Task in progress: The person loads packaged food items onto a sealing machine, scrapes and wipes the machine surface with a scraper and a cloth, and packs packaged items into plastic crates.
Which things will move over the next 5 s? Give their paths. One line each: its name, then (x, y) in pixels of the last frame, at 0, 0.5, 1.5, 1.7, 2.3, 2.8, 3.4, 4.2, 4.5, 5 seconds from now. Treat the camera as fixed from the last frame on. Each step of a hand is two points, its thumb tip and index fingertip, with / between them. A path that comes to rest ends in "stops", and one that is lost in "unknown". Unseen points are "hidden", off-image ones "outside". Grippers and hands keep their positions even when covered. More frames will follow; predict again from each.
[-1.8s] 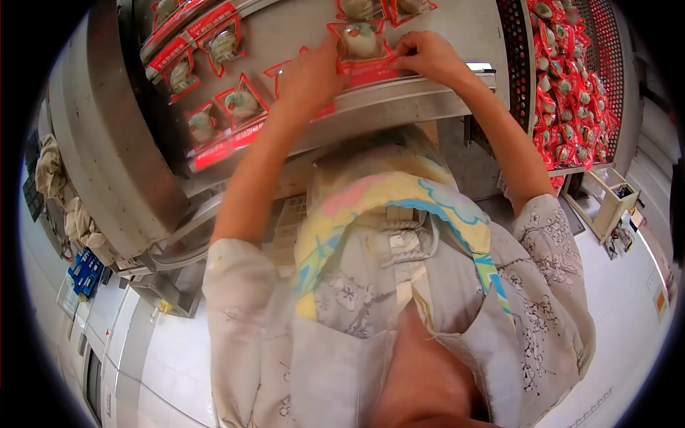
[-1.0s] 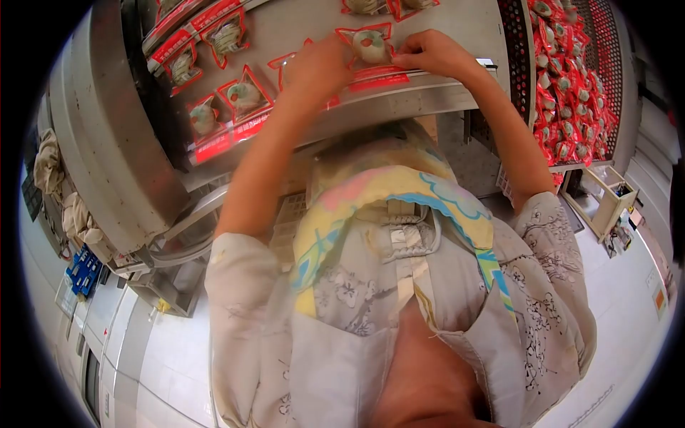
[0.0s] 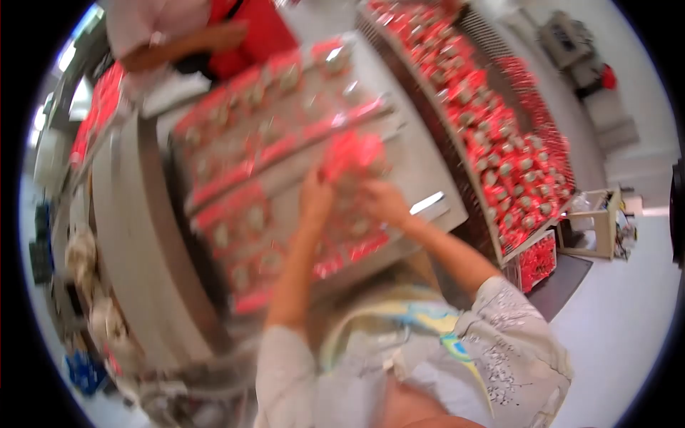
red egg packet: (342, 163) (335, 175) (312, 197) (309, 195) (291, 186) (296, 197) stops
red egg packet: (374, 165) (374, 165) (374, 165) (374, 165) (374, 165) (359, 168) (355, 173) (342, 175) (339, 172) (335, 171)
red egg packet: hidden hidden (374, 166) (374, 166) (374, 166) (388, 176) (388, 199) (388, 199) (388, 199) (390, 204)
left hand: (331, 172)/(323, 161) (316, 181)/(317, 182) (292, 202)/(297, 203) (294, 198)/(288, 198) (309, 207)/(301, 192) (354, 161)/(347, 158) (343, 161)/(349, 160) (333, 171)/(324, 171) (349, 186)/(345, 170) (350, 182)/(337, 164)
right hand: (358, 199)/(361, 193) (345, 186)/(343, 175) (314, 179)/(318, 185) (314, 179)/(315, 185) (295, 171)/(299, 162) (376, 170)/(382, 142) (362, 157)/(363, 163) (351, 157)/(350, 165) (342, 150)/(347, 141) (382, 190)/(377, 181)

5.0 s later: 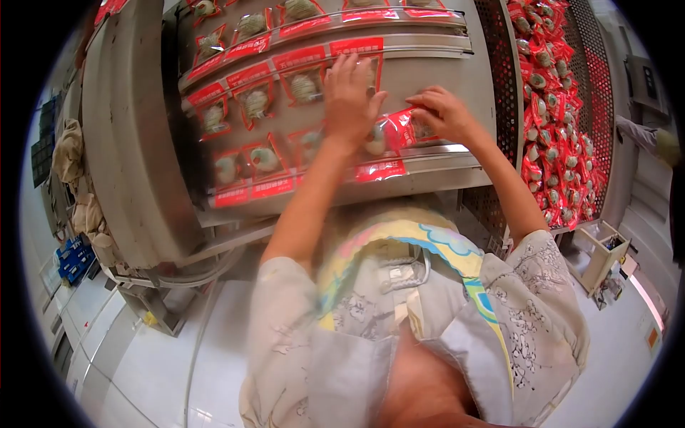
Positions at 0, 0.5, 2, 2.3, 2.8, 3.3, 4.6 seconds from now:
red egg packet: (415, 127) (437, 99) (424, 80) (420, 90) (419, 92) (415, 75) (409, 66)
left hand: (377, 87)/(368, 60) (382, 42)/(380, 29) (398, 73)/(402, 76) (399, 79)/(406, 83) (402, 80)/(409, 83) (434, 98)/(430, 62) (391, 180)/(397, 171)
right hand: (413, 110)/(412, 97) (453, 88)/(449, 91) (437, 53)/(437, 69) (437, 64)/(432, 67) (429, 68)/(430, 79) (439, 60)/(441, 58) (415, 191)/(422, 184)

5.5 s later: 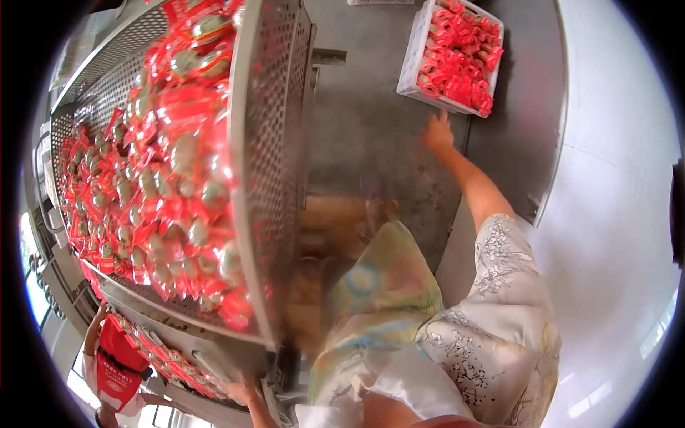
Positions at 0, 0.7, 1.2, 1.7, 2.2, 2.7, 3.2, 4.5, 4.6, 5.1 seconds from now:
red egg packet: hidden (425, 127) (208, 410) (197, 389) (186, 372) (195, 364) stops
left hand: (241, 371)/(217, 379) (289, 346)/(279, 340) (214, 412)/(211, 398) (197, 390)/(207, 385) (200, 381)/(195, 376) (208, 375)/(197, 367) (209, 389)/(198, 389) (284, 417)/(281, 417) (294, 417)/(291, 417) (321, 412)/(319, 410)
right hand: (422, 133)/(432, 116) (447, 150)/(445, 128) (254, 423)/(231, 427) (195, 389)/(199, 387) (191, 370)/(192, 364) (200, 363)/(199, 353) (200, 363)/(200, 352) (219, 379)/(213, 376) (222, 398)/(218, 396) outside

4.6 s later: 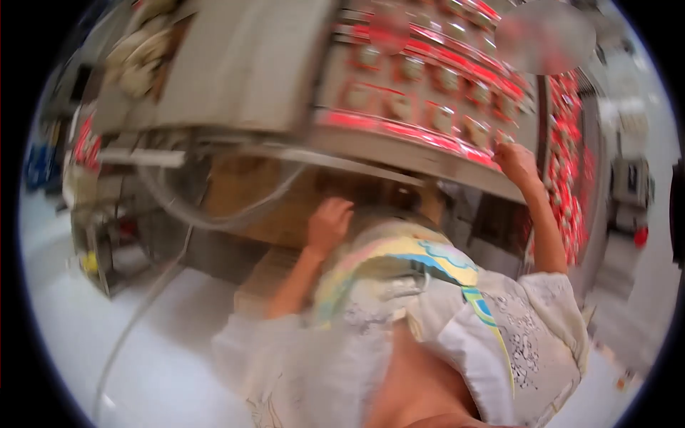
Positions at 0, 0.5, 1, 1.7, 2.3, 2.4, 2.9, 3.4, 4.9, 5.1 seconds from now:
steel sealing machine lid with handle: (230, 64) (214, 47) (241, 3) (446, 8) (468, 75) (467, 76) (434, 66) (393, 28) stops
bunch of red egg packets: hidden hidden hidden hidden (186, 94) (186, 94) (186, 94) (186, 94) (175, 87) (149, 78)
left hand: (351, 213)/(349, 205) (320, 248)/(316, 240) (233, 271)/(219, 266) (269, 151)/(249, 135) (409, 191)/(410, 190) (412, 191)/(411, 190) (397, 229)/(402, 195) (162, 166)/(146, 155) (145, 84)/(158, 83) (131, 79)/(142, 76)
right hand: (494, 157)/(499, 155) (169, 174)/(175, 159) (165, 196)/(169, 164) (501, 256)/(518, 216) (493, 226)/(500, 213) (495, 223)/(500, 213) (487, 216)/(495, 204) (208, 149)/(212, 110) (165, 69)/(168, 76) (133, 68)/(138, 70)

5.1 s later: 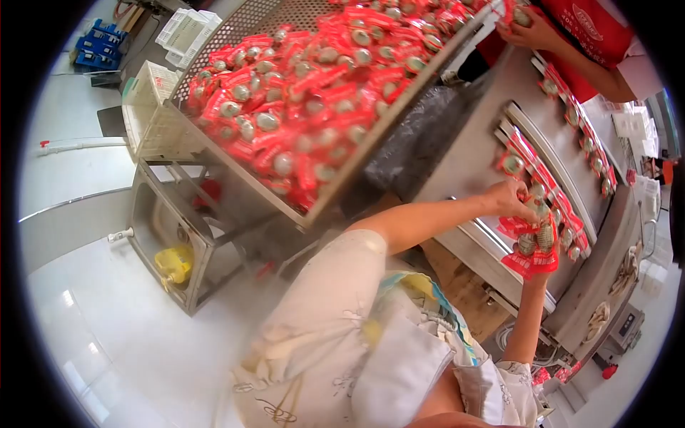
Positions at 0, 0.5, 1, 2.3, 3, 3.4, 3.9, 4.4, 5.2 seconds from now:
bunch of red egg packets: (534, 233) (267, 57) (262, 57) hidden hidden hidden hidden hidden hidden
bunch of red egg packets: (544, 190) (544, 190) (544, 190) (533, 196) (510, 189) (291, 66) hidden hidden hidden
left hand: (532, 221)/(520, 202) (256, 51)/(250, 54) (249, 53)/(246, 49) (538, 211)/(552, 196) (515, 178)/(521, 189) (237, 54)/(260, 57) (236, 76)/(226, 61) (238, 78)/(233, 66) (414, 319)/(434, 309)
right hand: (557, 240)/(542, 219) (269, 41)/(270, 47) (269, 85)/(268, 70) (540, 231)/(559, 224) (526, 205)/(530, 186) (294, 51)/(305, 52) (270, 40)/(289, 27) (261, 103)/(258, 82) (447, 363)/(455, 360)

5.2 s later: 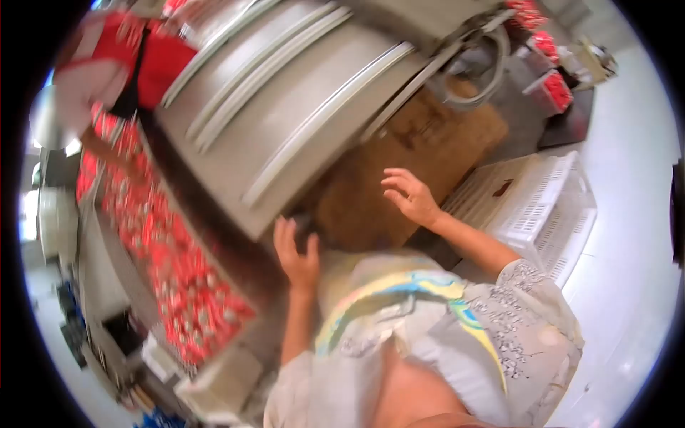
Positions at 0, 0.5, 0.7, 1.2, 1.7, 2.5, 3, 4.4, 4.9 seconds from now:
metal scraper with wooden handle: hidden outside outside outside outside (319, 170) (322, 158) (310, 163) (312, 179)
left hand: (313, 237)/(293, 221) (355, 204)/(348, 208) (366, 198)/(359, 202) (401, 173)/(394, 179) (391, 189)/(384, 193) (333, 270)/(329, 267) (334, 268)/(329, 263) stops
right hand: (388, 193)/(387, 183) (468, 68)/(471, 61) (482, 2)/(482, 2) outside outside (371, 174)/(359, 160) (361, 162)/(357, 148) (337, 154)/(339, 142) (343, 174)/(343, 165)

